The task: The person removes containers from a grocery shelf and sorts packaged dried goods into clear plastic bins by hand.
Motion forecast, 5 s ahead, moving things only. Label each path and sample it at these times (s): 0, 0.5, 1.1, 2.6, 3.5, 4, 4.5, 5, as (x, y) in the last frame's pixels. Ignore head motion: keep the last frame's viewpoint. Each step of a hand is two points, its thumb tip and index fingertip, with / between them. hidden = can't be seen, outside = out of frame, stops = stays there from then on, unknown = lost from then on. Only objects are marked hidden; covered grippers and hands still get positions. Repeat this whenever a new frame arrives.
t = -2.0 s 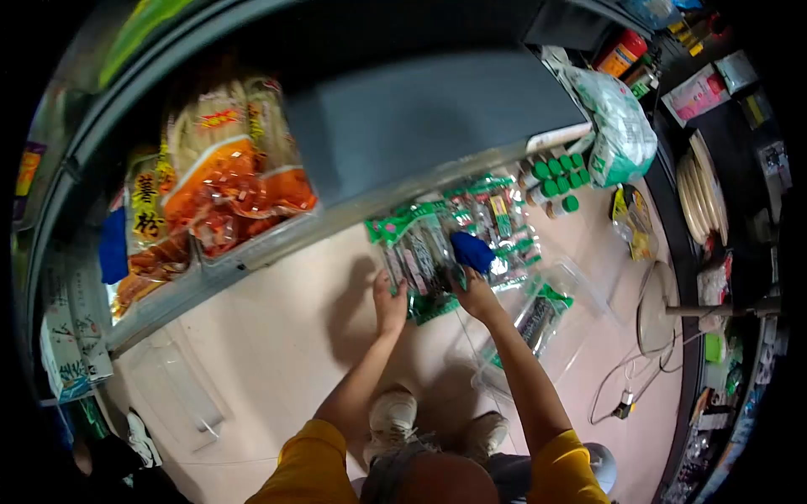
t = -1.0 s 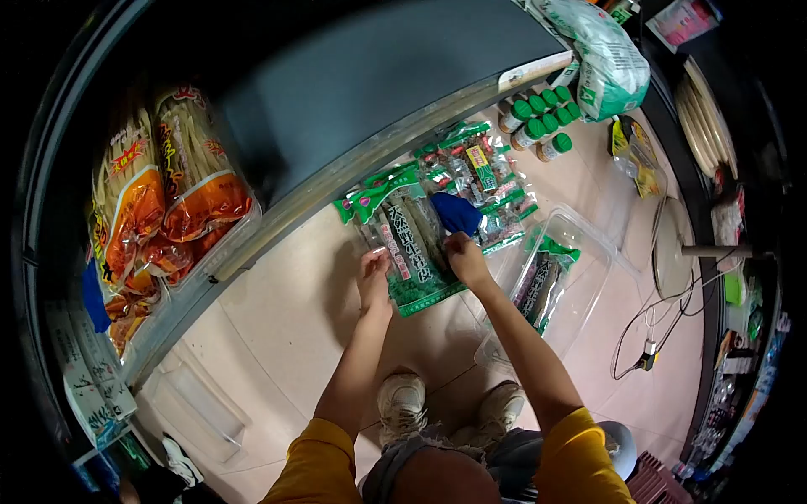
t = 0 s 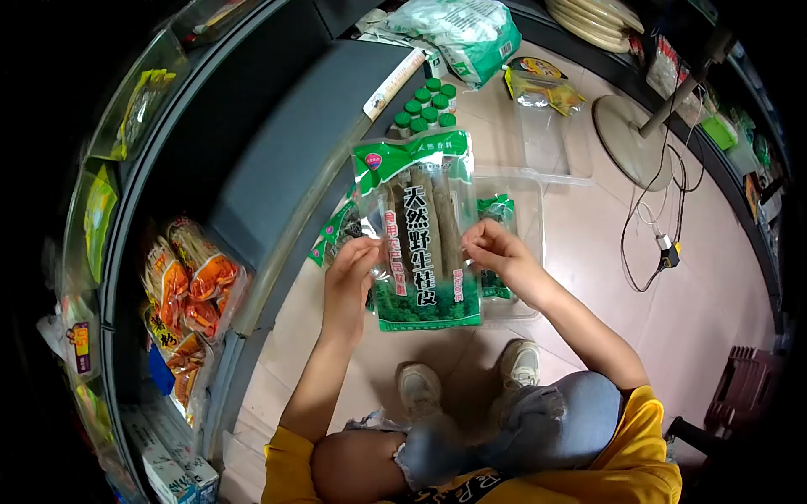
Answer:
green and clear packet of cinnamon bark: (420, 232) (441, 261) (452, 247) (427, 244) (445, 249) stops
left hand: (370, 251)/(378, 243) (383, 268)/(394, 255) (393, 264)/(396, 246) (401, 252)/(407, 240) (417, 254)/(425, 241) (414, 255)/(427, 247) (425, 259)/(431, 252) (424, 260)/(428, 252)
right hand: (470, 248)/(467, 245) (495, 253)/(494, 247) (507, 257)/(504, 252) (499, 250)/(500, 230) (502, 250)/(500, 249) stops

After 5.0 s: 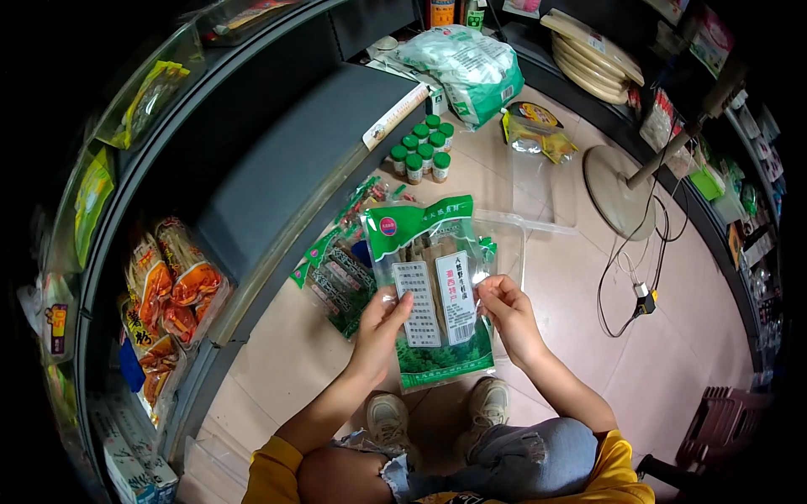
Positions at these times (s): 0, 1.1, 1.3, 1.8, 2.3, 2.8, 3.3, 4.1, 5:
green and clear packet of cinnamon bark: (431, 292) (429, 292) (428, 292) (428, 292) (428, 291) (426, 290) (442, 279) (504, 302) (488, 302)
right hand: (484, 291)/(482, 291) (478, 293)/(474, 289) (477, 293)/(474, 292) (476, 294)/(473, 292) (478, 293)/(469, 285) (477, 289)/(470, 289) (482, 287)/(476, 285) (508, 299)/(510, 298) (292, 364)/(293, 356)

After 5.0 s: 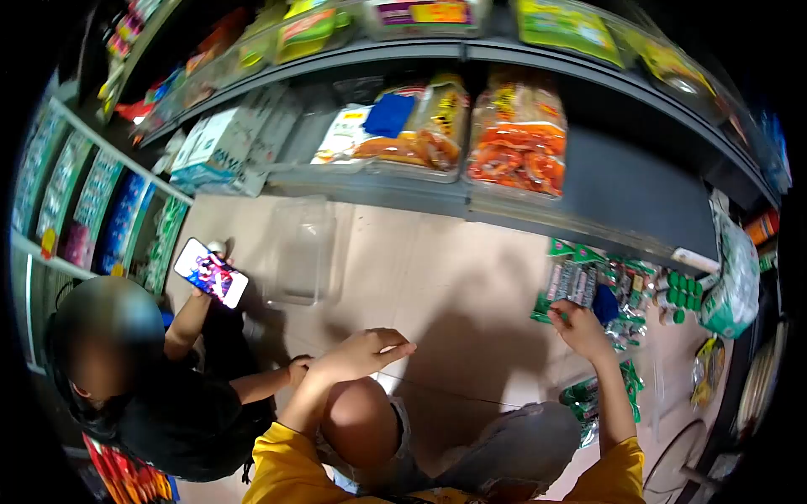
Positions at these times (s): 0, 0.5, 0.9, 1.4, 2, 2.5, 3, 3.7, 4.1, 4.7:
left hand: (411, 350)/(409, 345) (309, 386)/(316, 381) (285, 381)/(293, 378) (247, 345)/(244, 326) (464, 424)/(478, 398) (550, 439)/(544, 437) (561, 302)/(557, 297) (565, 301)/(562, 290) (567, 305)/(561, 296) (561, 309)/(557, 303)
right hand: (554, 316)/(555, 310) (438, 315)/(444, 307) (392, 316)/(395, 308) (364, 312)/(368, 306) (586, 430)/(592, 420) (555, 463)/(538, 456) (583, 393)/(580, 389) (583, 327)/(586, 320) (581, 327)/(590, 321) (583, 338)/(586, 331)

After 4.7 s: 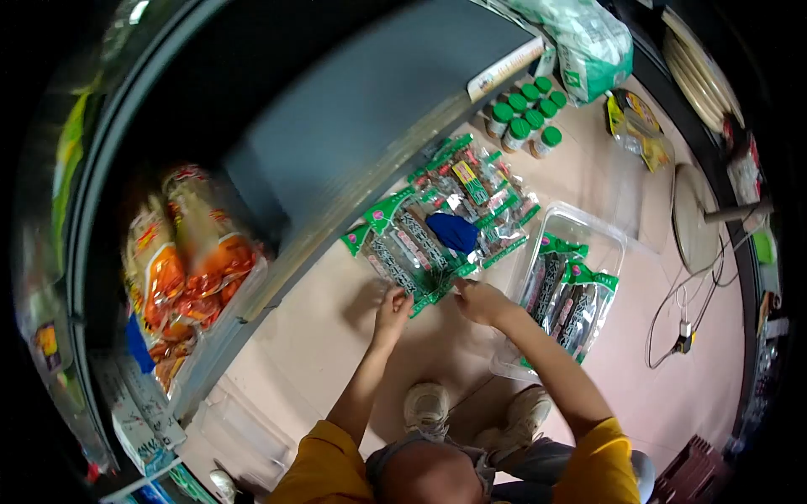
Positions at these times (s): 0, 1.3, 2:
left hand: (410, 298)/(404, 292) outside outside
right hand: (461, 299)/(459, 284) (240, 490)/(235, 482) outside

